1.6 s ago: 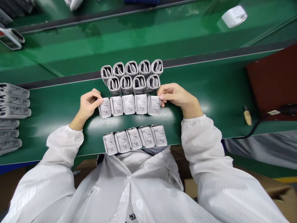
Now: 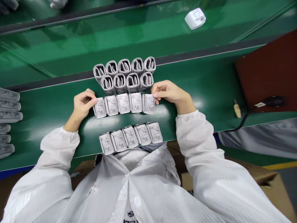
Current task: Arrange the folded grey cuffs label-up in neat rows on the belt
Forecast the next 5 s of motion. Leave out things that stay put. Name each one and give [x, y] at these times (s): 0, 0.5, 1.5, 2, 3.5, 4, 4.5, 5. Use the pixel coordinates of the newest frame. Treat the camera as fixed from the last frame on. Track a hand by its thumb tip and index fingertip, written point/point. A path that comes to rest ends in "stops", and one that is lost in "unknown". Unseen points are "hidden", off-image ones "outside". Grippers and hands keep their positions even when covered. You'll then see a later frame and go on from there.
row of five folded grey cuffs: [123, 103] [123, 103] [126, 98] stops
row of five folded grey cuffs: [130, 137] [130, 137] [130, 137] [130, 137] [129, 117] stops
left hand: [98, 100]/[94, 101] [98, 100]/[94, 101] [98, 99]/[94, 99] [99, 99]/[94, 99] [108, 135]/[109, 111] [108, 130]/[106, 108] [109, 131]/[101, 108] [109, 131]/[100, 113]

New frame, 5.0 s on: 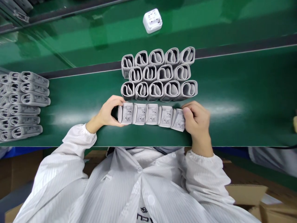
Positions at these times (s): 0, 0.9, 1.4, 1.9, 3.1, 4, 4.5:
left hand: [127, 125]/[122, 105] [127, 126]/[123, 104] [128, 124]/[128, 104] [127, 124]/[127, 105] [128, 125]/[132, 104] stops
right hand: [184, 107]/[182, 115] [183, 107]/[182, 116] [188, 108]/[186, 116] stops

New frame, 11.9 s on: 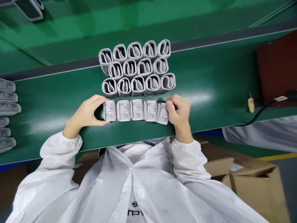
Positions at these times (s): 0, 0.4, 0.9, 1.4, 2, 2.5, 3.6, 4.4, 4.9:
right hand: [167, 101]/[168, 109] [168, 101]/[168, 109] [168, 101]/[168, 109] [168, 101]/[168, 109] [168, 101]/[168, 109] [176, 100]/[169, 109] [177, 98]/[170, 107] stops

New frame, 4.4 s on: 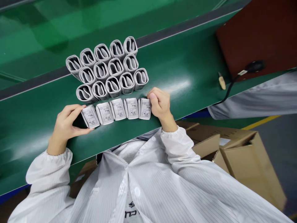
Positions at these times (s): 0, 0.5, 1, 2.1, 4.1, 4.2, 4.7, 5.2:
bunch of nine folded grey cuffs: [105, 61] [105, 61] [105, 61] [105, 61] [92, 78] [92, 73] [80, 26] [76, 44]
row of five folded grey cuffs: [113, 86] [113, 86] [113, 86] [113, 86] [109, 100] [111, 99] [97, 67] [92, 81]
row of five folded grey cuffs: [118, 110] [118, 110] [117, 109] [117, 109] [118, 121] [119, 122] [103, 88] [100, 97]
left hand: [93, 124]/[85, 107] [93, 125]/[85, 107] [94, 124]/[86, 106] [94, 124]/[84, 105] [98, 125]/[78, 109] [97, 119]/[75, 104] [73, 70]/[47, 45] [65, 89]/[35, 70]
right hand: [152, 93]/[150, 102] [153, 93]/[149, 102] [154, 92]/[150, 102] [153, 91]/[151, 102] [128, 87]/[122, 56] [130, 95]/[124, 62] [112, 39]/[110, 21] [117, 53]/[114, 31]

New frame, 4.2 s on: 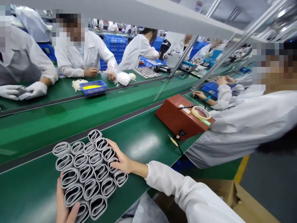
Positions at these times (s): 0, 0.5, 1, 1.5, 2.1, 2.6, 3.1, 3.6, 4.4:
bunch of nine folded grey cuffs: [81, 150] [80, 121] [75, 131] [77, 128] [82, 117] [78, 111] [73, 107] [67, 108] [56, 112]
row of five folded grey cuffs: [94, 171] [86, 142] [80, 154] [82, 150] [85, 137] [80, 125] [77, 119] [71, 120] [59, 124]
row of five folded grey cuffs: [101, 198] [89, 157] [84, 167] [86, 163] [87, 148] [83, 132] [79, 126] [73, 127] [62, 132]
left hand: [75, 198]/[57, 180] [66, 147]/[54, 133] [53, 164]/[36, 152] [59, 157]/[48, 145] [76, 147]/[65, 133] [82, 135]/[71, 126] [77, 130]/[67, 125] [71, 130]/[61, 124] [77, 141]/[72, 133]
right hand: [109, 167]/[106, 139] [98, 127]/[99, 116] [101, 134]/[101, 121] [103, 137]/[101, 122] [102, 130]/[105, 118] [91, 129]/[100, 115] [89, 124]/[92, 116] [83, 125]/[86, 116] [90, 144]/[87, 136]

